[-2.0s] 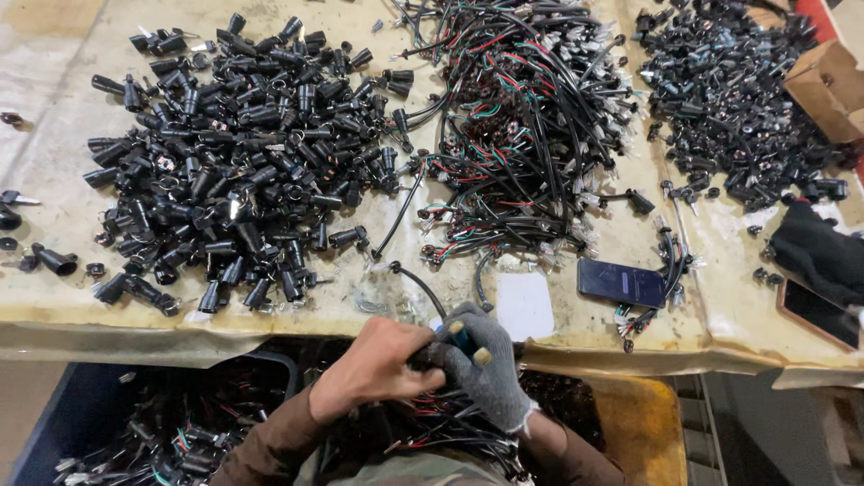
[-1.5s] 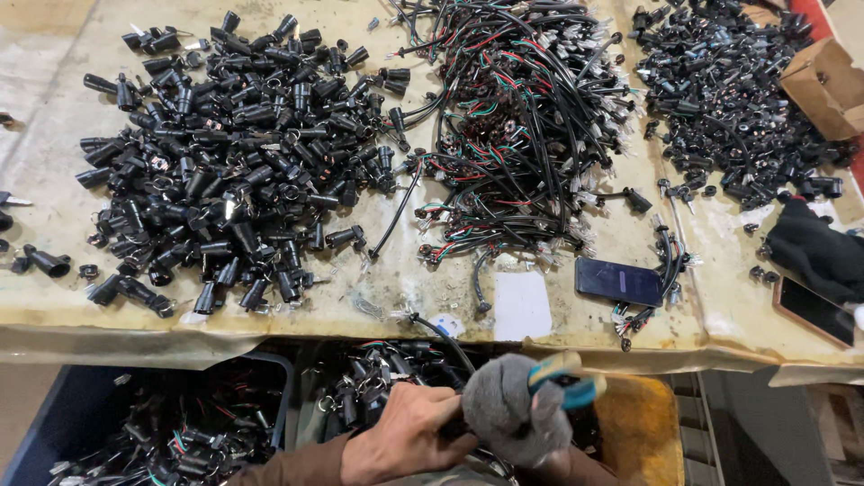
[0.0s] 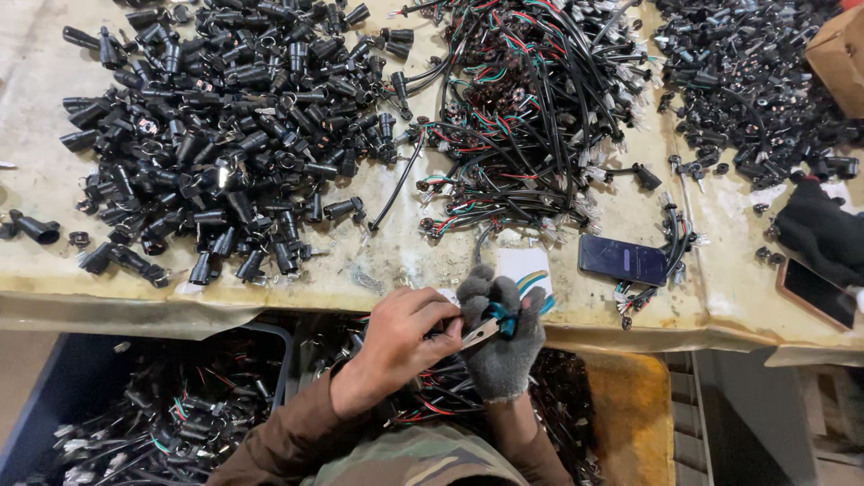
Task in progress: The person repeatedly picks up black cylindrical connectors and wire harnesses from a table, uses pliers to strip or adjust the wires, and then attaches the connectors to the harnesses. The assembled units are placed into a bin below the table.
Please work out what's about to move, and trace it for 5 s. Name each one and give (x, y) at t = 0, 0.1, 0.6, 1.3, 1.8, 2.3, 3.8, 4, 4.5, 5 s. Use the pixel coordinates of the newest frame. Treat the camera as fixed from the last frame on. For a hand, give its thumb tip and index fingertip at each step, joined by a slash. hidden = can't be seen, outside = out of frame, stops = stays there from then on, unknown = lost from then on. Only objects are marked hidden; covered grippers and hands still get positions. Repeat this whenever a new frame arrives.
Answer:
pliers with blue and yellow handles: (502, 317) (499, 322) (506, 327) (428, 234) (394, 266) (408, 267) (462, 345) (508, 354) (556, 398) (540, 366)
black cylindrical connector: (440, 328) (434, 331) (428, 343) (409, 378) (409, 378) (409, 378) hidden hidden hidden hidden
black wire harness: (462, 337) (456, 341) (450, 356) (445, 407) (445, 407) (445, 407) hidden hidden hidden hidden
black cylindrical connector: (343, 209) (343, 209) (343, 209) (344, 211) (355, 219) (384, 296) (417, 358) (425, 354) (447, 415) (447, 401)
black wire harness: hidden hidden hidden (444, 185) (438, 230) (434, 234) (425, 285) (425, 292) (447, 339) (446, 327)
left hand: (458, 330)/(455, 316) (453, 331)/(448, 319) (443, 344)/(444, 328) (344, 239)/(335, 208) (355, 214)/(348, 199) (380, 286)/(394, 288) (434, 381)/(426, 357) (443, 373)/(434, 356) (469, 435)/(473, 404) (466, 421)/(467, 395)
right hand: (542, 293)/(493, 277) (536, 296)/(483, 278) (552, 304)/(498, 288) (415, 217)/(419, 211) (395, 276)/(394, 253) (415, 271)/(421, 257) (427, 352)/(440, 336) (494, 348)/(488, 350) (548, 411)/(526, 419) (518, 368)/(503, 381)

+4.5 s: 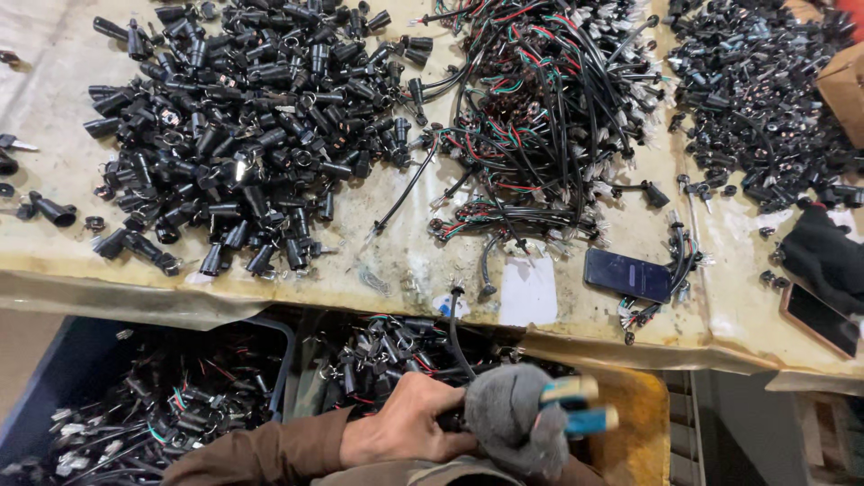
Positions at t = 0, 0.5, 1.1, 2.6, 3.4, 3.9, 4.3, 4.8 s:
pliers with blue and yellow handles: (564, 408) (550, 375) (453, 266) (429, 265) (457, 334) (546, 346) (542, 336) (487, 283)
black cylindrical connector: (452, 418) (452, 404) (414, 384) (414, 384) hidden hidden hidden hidden
black wire harness: (456, 343) (456, 331) (458, 379) (458, 379) hidden hidden hidden hidden
black cylindrical connector: hidden hidden hidden (383, 240) (420, 350) (456, 387) (430, 339) (415, 385)
black wire harness: hidden hidden hidden (439, 248) (427, 282) (470, 307) (462, 325) (440, 383)
left hand: (473, 440)/(478, 409) (471, 426)/(473, 399) (395, 386)/(415, 349) (369, 226)/(393, 223) (431, 363)/(424, 341) (465, 401)/(458, 379) (440, 359)/(443, 334) (411, 430)/(447, 399)
right hand: (556, 420)/(532, 427) (528, 375)/(512, 388) (459, 274)/(459, 254) (439, 274)/(434, 259) (427, 344)/(431, 318) (564, 347)/(531, 360) (513, 312)/(501, 323) (491, 288)/(487, 265)

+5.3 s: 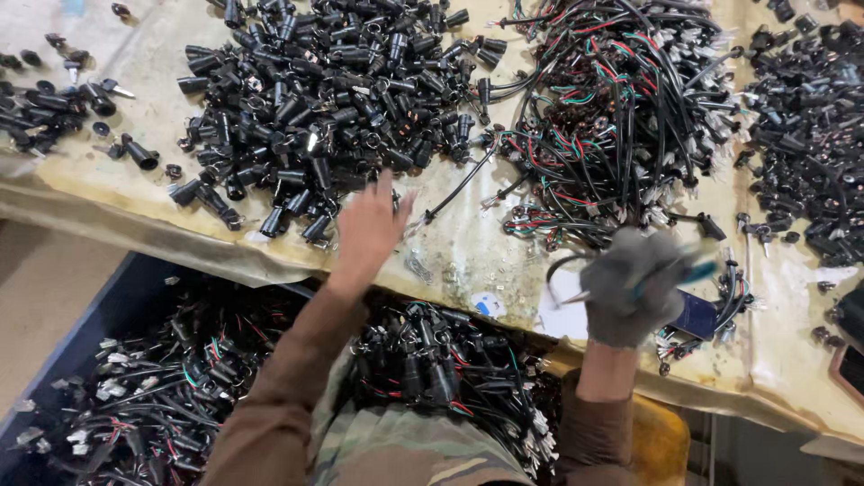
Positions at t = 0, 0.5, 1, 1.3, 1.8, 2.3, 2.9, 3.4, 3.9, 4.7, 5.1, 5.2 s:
pliers with blue and yellow handles: (659, 279) (512, 252) (486, 270) (527, 283) (504, 339) (555, 351) (507, 345) (507, 373) (499, 347) (496, 250) (498, 265) (498, 264)
black cylindrical connector: (394, 203) (396, 272) (397, 321) (412, 323) (465, 302) (462, 318) (466, 328) (472, 346) (469, 349) (425, 373) stops
black wire harness: (563, 267) (537, 228) (553, 264) (512, 267) (526, 260) (558, 276) (512, 253) (511, 257) (495, 266) (503, 394) stops
black cylindrical connector: (375, 210) (375, 210) (375, 210) (375, 210) (375, 210) (375, 210) (375, 210) (375, 210) (375, 210) (366, 199) (431, 225) (445, 243)
left hand: (414, 206)/(391, 185) (408, 278)/(393, 254) (421, 323)/(396, 310) (411, 319)/(419, 319) (484, 312)/(480, 285) (482, 342)/(482, 320) (469, 348)/(458, 324) (466, 362)/(463, 339) (473, 366)/(471, 343) (387, 226)/(363, 203) (436, 238)/(435, 213) (442, 246)/(450, 227)
right hand: (554, 263)/(559, 243) (509, 255)/(508, 235) (489, 275)/(484, 252) (495, 277)/(496, 261) (496, 311)/(501, 296) (523, 329)/(518, 310) (494, 340)/(487, 313) (496, 377)/(493, 336) (487, 351)/(491, 336) (489, 262)/(502, 248) (493, 265)/(504, 256) (494, 265)/(504, 257)

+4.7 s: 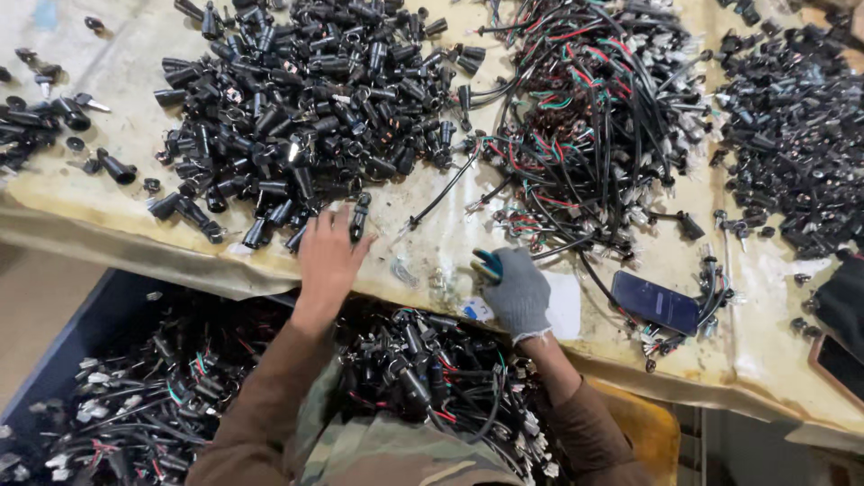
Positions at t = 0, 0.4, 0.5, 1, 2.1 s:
pliers with blue and yellow handles: (487, 266) (489, 281) (489, 280) (502, 362) (572, 299)
black cylindrical connector: (358, 219) (421, 244) (434, 262) (459, 366) (443, 403)
black wire harness: (556, 250) (554, 260) (554, 257) (463, 286) (510, 387)
left hand: (379, 244)/(355, 222) (427, 255)/(426, 231) (433, 263)/(441, 244) (467, 390)/(464, 365) (456, 427)/(474, 408)
right hand: (480, 278)/(493, 264) (484, 281)/(495, 272) (485, 281)/(495, 273) (482, 369)/(479, 346) (541, 300)/(556, 293)

